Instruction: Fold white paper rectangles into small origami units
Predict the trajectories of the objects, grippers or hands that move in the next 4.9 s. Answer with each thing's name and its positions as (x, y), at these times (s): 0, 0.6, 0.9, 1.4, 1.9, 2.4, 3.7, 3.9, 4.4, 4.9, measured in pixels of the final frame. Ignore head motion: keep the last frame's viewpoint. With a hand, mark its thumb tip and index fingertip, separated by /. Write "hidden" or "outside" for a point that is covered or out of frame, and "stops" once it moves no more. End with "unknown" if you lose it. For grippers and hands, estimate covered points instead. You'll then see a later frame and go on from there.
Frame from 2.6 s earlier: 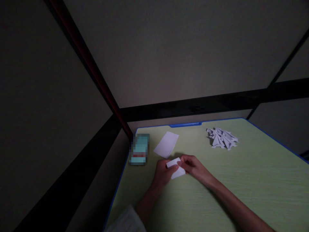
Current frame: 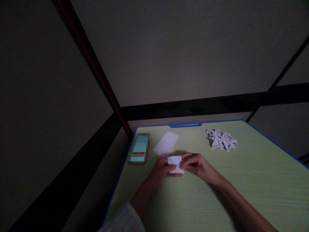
left hand: (180, 166)/(181, 164) (179, 161)/(177, 162) (178, 161)/(177, 162) (180, 162)/(178, 164) (180, 163)/(179, 164) (182, 166)/(181, 170) (178, 161)/(177, 164) (178, 162)/(177, 166) (177, 161)/(176, 163) (179, 162)/(178, 167)
right hand: (181, 168)/(180, 172) (178, 165)/(180, 164) (175, 164)/(177, 166) (177, 163)/(180, 167) (178, 161)/(182, 168) (178, 160)/(181, 166) (178, 157)/(181, 162) (178, 157)/(181, 163) (179, 155)/(182, 162) (177, 160)/(184, 169)

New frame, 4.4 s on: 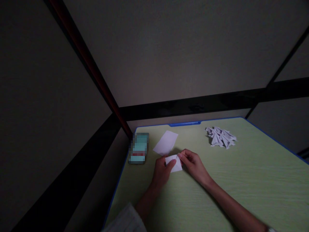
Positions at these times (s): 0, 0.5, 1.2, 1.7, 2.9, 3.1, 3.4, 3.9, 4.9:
folded white origami paper: (174, 163) (175, 165) (170, 159) (173, 160) (173, 156) (173, 157) (171, 157) (173, 158) (170, 156)
left hand: (176, 160)/(176, 162) (179, 161)/(178, 166) (172, 155)/(173, 160) (176, 157)/(176, 163) (175, 157)/(176, 158) (175, 158)/(176, 158) (175, 158)/(175, 160) (177, 158)/(177, 161) (170, 154)/(171, 163)
right hand: (178, 154)/(181, 161) (177, 159)/(183, 167) (176, 158)/(180, 154) (175, 161)/(179, 156) (177, 161)/(173, 161) (178, 162)/(172, 163) (177, 164)/(175, 165) (175, 163)/(179, 166) (170, 165)/(174, 166)

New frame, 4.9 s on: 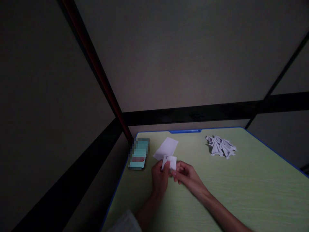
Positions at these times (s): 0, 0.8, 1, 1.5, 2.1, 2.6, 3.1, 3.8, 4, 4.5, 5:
folded white origami paper: (170, 163) (173, 166) (173, 167) (175, 170) (175, 169) (172, 169) (173, 169) (172, 166) stops
left hand: (171, 162)/(171, 170) (175, 167)/(175, 165) (175, 167)/(175, 164) (178, 170)/(176, 174) (178, 168)/(176, 173) (177, 168)/(174, 173) (176, 167)/(175, 170) (176, 166)/(177, 167) stops
right hand: (170, 173)/(174, 174) (178, 168)/(179, 162) (179, 170)/(178, 166) (179, 167)/(179, 170) (177, 163)/(179, 168) (173, 169)/(179, 173) (177, 163)/(180, 169) (176, 169)/(182, 168) (177, 167)/(183, 166) (177, 168)/(183, 168) (178, 168)/(176, 170)

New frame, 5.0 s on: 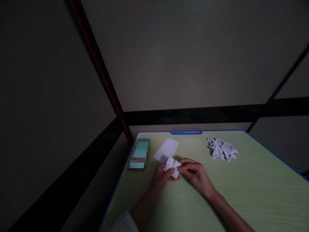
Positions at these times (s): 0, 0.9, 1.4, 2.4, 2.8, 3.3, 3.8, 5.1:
folded white origami paper: (173, 167) (173, 169) (170, 165) (173, 168) (176, 171) (172, 165) (172, 166) (176, 173)
left hand: (178, 168)/(177, 168) (177, 169)/(177, 169) (174, 164)/(173, 166) (178, 167)/(176, 170) (175, 164)/(175, 170) (175, 166)/(175, 166) (175, 166)/(175, 166) (179, 172)/(177, 177)
right hand: (179, 170)/(176, 171) (180, 174)/(176, 175) (179, 166)/(181, 171) (174, 169)/(179, 177) (179, 169)/(184, 177) (176, 170)/(184, 164) (175, 172)/(178, 167) (178, 169)/(180, 171)

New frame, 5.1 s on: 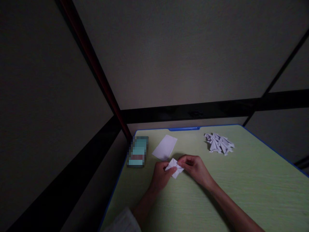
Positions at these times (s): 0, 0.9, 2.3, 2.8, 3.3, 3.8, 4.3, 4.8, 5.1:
folded white origami paper: (175, 168) (173, 167) (172, 162) (171, 162) (171, 163) (168, 162) (170, 163) stops
left hand: (177, 167)/(175, 172) (175, 165)/(176, 168) (176, 164)/(177, 164) (174, 162)/(175, 162) stops
right hand: (176, 164)/(178, 166) (174, 166)/(183, 170) (175, 164)/(176, 165) (177, 165)/(175, 168) (179, 169)/(173, 172) (176, 162)/(180, 168) (175, 166)/(181, 171) stops

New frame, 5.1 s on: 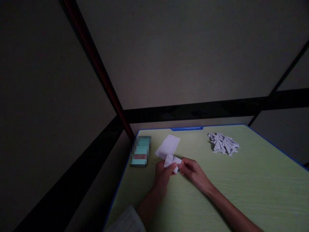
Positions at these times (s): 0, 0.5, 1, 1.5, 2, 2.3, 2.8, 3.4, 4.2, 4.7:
folded white origami paper: (173, 163) (175, 164) (177, 165) (177, 161) (179, 158) (178, 165) stops
left hand: (177, 163)/(176, 163) (178, 163)/(177, 164) (179, 164)/(179, 165) (174, 161)/(174, 160) (175, 165)/(175, 154) (169, 170)/(182, 163) (169, 173)/(185, 175) (178, 170)/(181, 174) stops
right hand: (176, 165)/(184, 172) (179, 165)/(182, 171) (178, 164)/(184, 171) (181, 161)/(183, 165) (185, 160)/(184, 161) (183, 170)/(179, 172) (182, 174)/(178, 176) (186, 170)/(182, 175) (184, 169)/(181, 171) (183, 168)/(181, 171)

